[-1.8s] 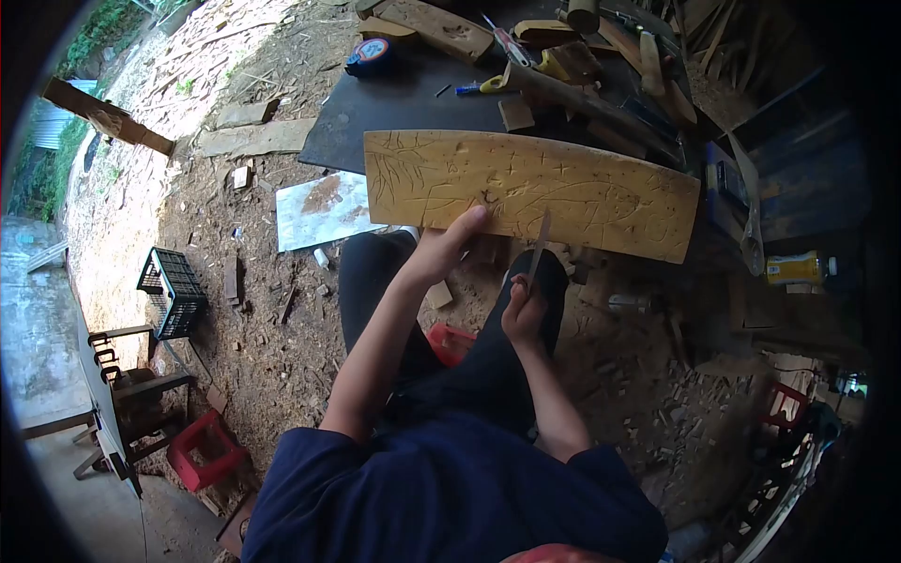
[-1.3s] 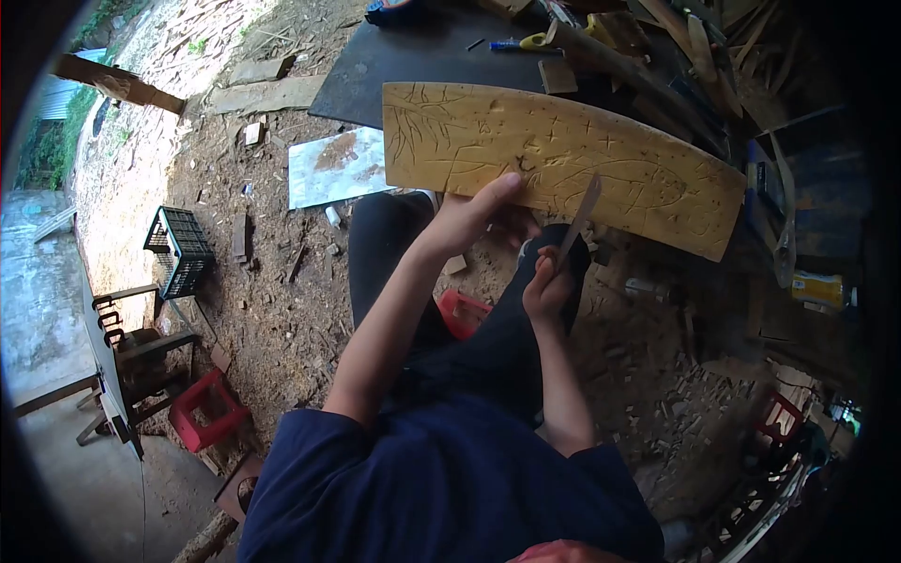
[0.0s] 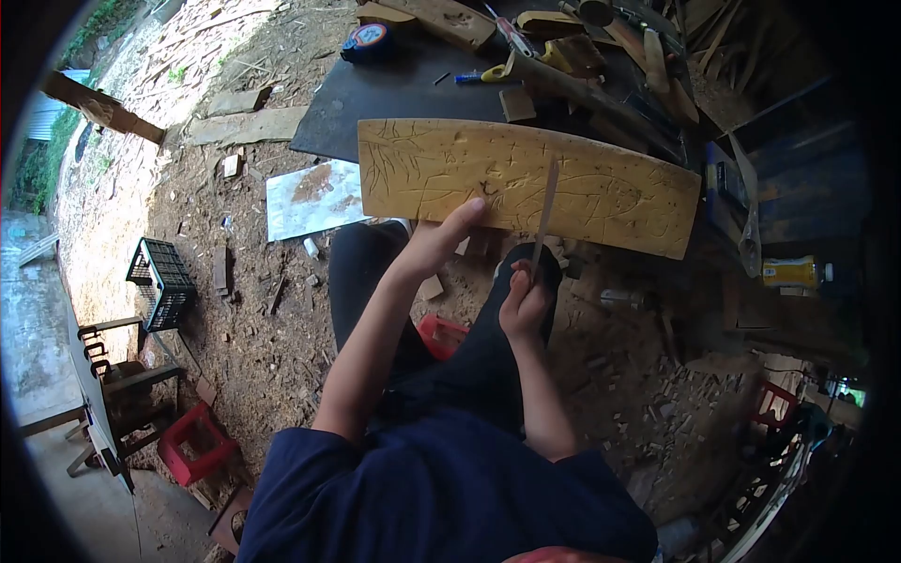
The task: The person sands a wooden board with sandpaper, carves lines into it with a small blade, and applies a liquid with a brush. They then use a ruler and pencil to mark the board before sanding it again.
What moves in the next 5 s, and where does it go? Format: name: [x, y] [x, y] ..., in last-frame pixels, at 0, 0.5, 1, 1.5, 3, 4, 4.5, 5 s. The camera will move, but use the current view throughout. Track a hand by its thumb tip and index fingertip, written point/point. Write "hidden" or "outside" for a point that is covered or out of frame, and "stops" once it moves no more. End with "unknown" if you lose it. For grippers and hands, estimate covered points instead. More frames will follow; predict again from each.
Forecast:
thin metal file blade: [543, 222] [531, 249] [525, 238] [527, 240] [528, 230] [531, 226] [521, 237] [530, 226]
left hand: [474, 200]/[480, 187] [469, 194]/[480, 182] [473, 199]/[489, 204] [477, 200]/[496, 215] [478, 195]/[498, 198] [476, 199]/[488, 190] [476, 197]/[498, 198] [477, 195]/[500, 200]
right hand: [519, 268]/[513, 263] [514, 272]/[509, 266] [511, 270]/[508, 262] [515, 292]/[509, 285] [514, 277]/[512, 267] [513, 271]/[512, 262] [510, 277]/[508, 267] [516, 270]/[514, 260]

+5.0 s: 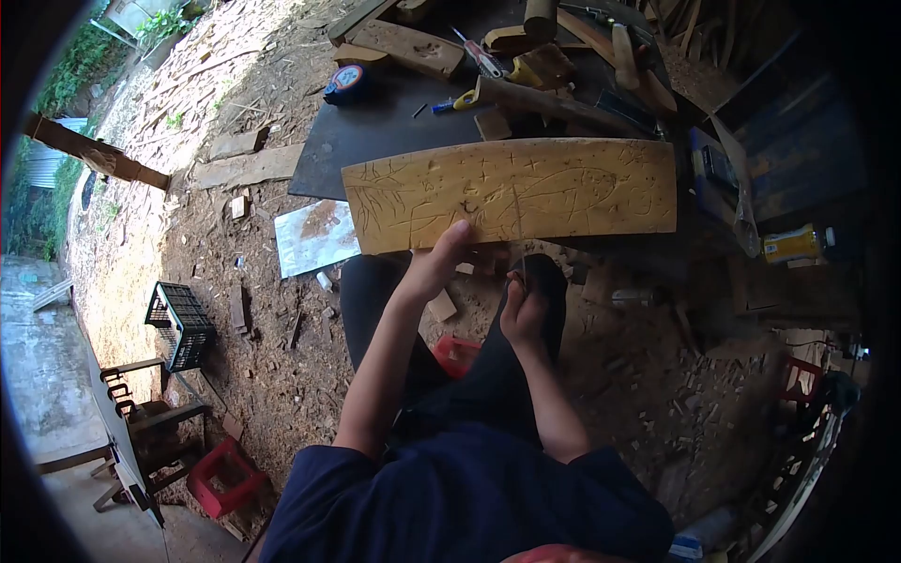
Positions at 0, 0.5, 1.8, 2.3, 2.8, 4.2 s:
thin metal file blade: [521, 239] [524, 245] [539, 230] [517, 234] [515, 233] [507, 263]
left hand: [461, 218]/[485, 219] [460, 219]/[484, 220] [455, 220]/[466, 204] [459, 221]/[469, 201] [460, 222]/[469, 205] [449, 223]/[463, 206]
right hand: [513, 283]/[510, 273] [514, 286]/[510, 277] [523, 282]/[518, 274] [516, 280]/[512, 273] [515, 281]/[512, 274] [510, 303]/[510, 294]

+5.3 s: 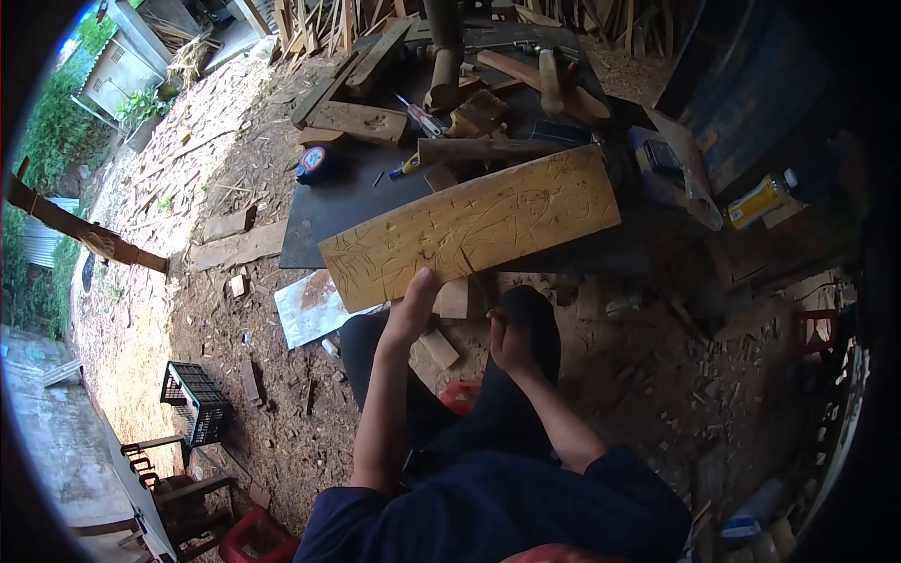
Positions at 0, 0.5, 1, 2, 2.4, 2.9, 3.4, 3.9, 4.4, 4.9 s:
thin metal file blade: [479, 284] [475, 270] [476, 261] [480, 286] [476, 267] [484, 280] [480, 282] [469, 266] [479, 287] [471, 267]

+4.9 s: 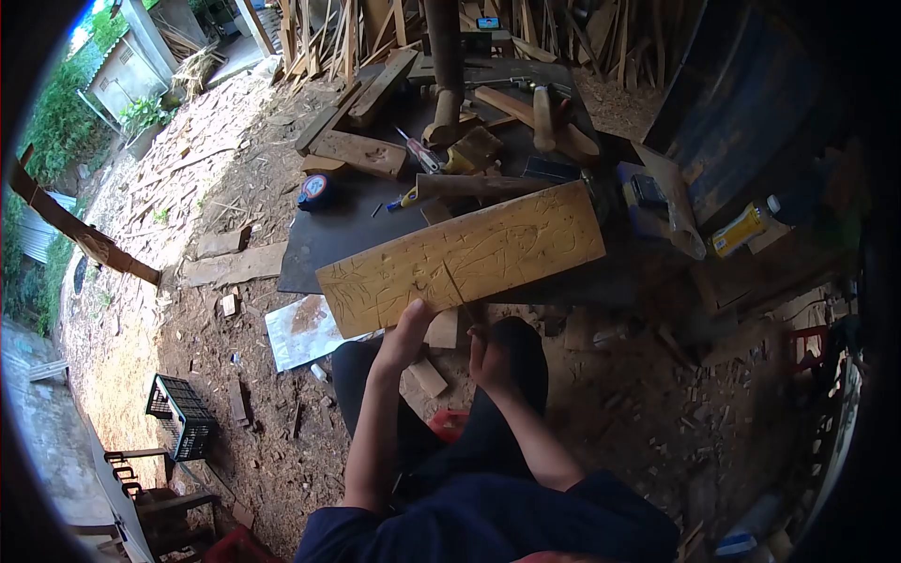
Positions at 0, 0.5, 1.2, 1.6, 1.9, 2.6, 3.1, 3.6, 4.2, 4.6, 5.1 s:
thin metal file blade: [462, 298] [464, 288] [469, 309] [466, 309] [466, 311] [488, 309] [496, 306] [496, 315] [496, 313] [498, 312] [494, 298]
left hand: [416, 302]/[431, 282] [416, 301]/[432, 284] [414, 302]/[431, 284] [414, 301]/[434, 284] [415, 301]/[433, 282] [415, 301]/[435, 281] [414, 302]/[434, 282] [413, 297]/[433, 280] [440, 286]/[458, 276] [438, 294]/[448, 279] [439, 296]/[444, 276]
right hand: [475, 338]/[471, 331] [476, 334]/[470, 329] [481, 344]/[476, 340] [481, 348]/[478, 342] [477, 353]/[477, 344] [490, 355]/[487, 348] [493, 353]/[492, 345] [492, 359]/[491, 351] [494, 360]/[491, 351] [495, 358]/[490, 355] [492, 346]/[488, 339]

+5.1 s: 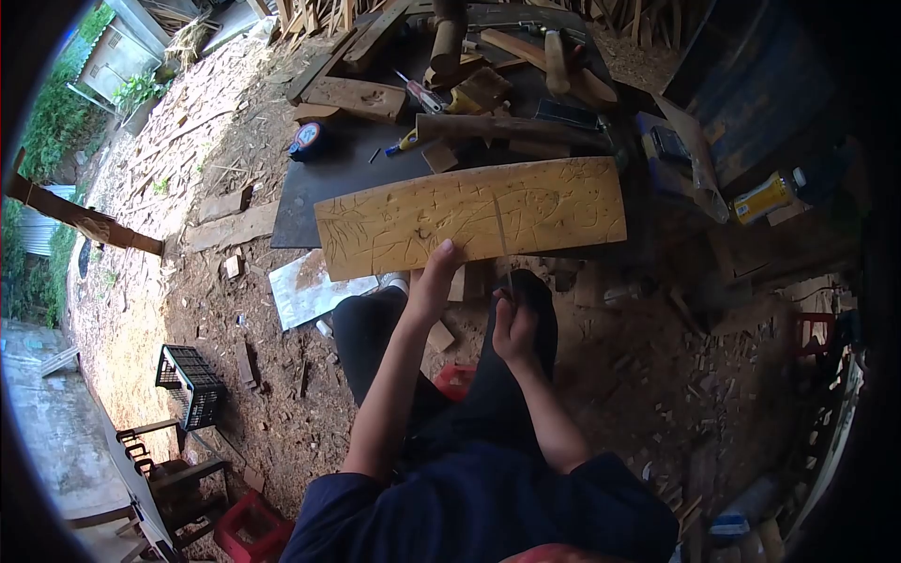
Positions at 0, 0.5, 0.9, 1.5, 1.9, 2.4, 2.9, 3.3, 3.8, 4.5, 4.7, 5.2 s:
thin metal file blade: [504, 249] [481, 241] [489, 243] [492, 266] [496, 257] [499, 268] [492, 244] [492, 257] [490, 260] [477, 245] [493, 274] [485, 260]

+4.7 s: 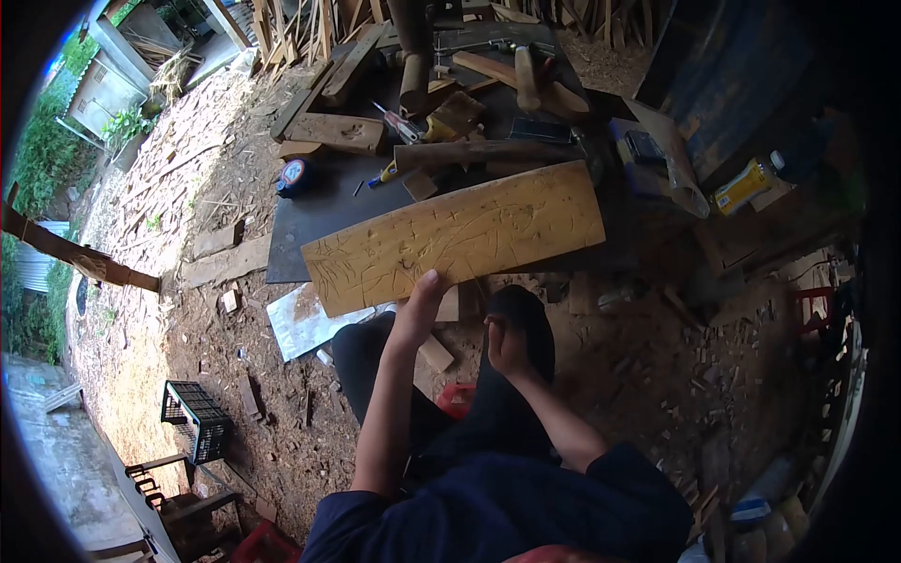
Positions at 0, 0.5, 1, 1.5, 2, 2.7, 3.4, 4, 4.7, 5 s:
thin metal file blade: [481, 293] [472, 280] [468, 266] [477, 289] [461, 261] [485, 297] [475, 285] [474, 279] stops

